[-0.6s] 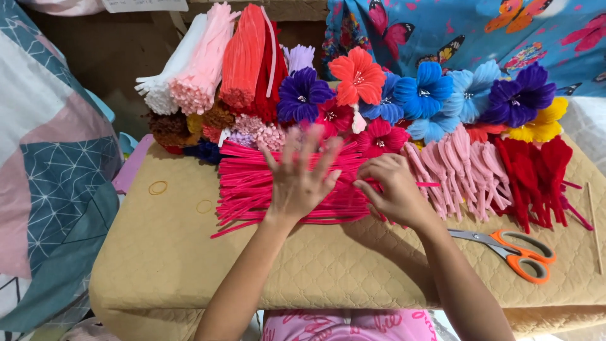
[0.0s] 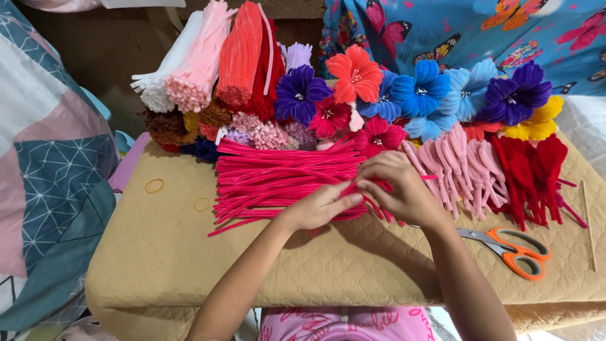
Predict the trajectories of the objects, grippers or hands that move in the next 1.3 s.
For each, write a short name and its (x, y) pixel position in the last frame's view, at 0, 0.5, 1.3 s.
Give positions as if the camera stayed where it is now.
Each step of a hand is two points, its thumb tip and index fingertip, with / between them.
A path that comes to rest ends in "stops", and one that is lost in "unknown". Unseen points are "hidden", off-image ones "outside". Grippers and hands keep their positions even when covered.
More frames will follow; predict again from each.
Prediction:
small bunch of hot pink pipe cleaners: (354, 189) (350, 199) (346, 210)
left hand: (359, 197)/(374, 188) (365, 210)/(353, 235) (363, 219)/(377, 236)
right hand: (358, 183)/(358, 183) (364, 182)/(360, 179) (363, 192)/(348, 170)

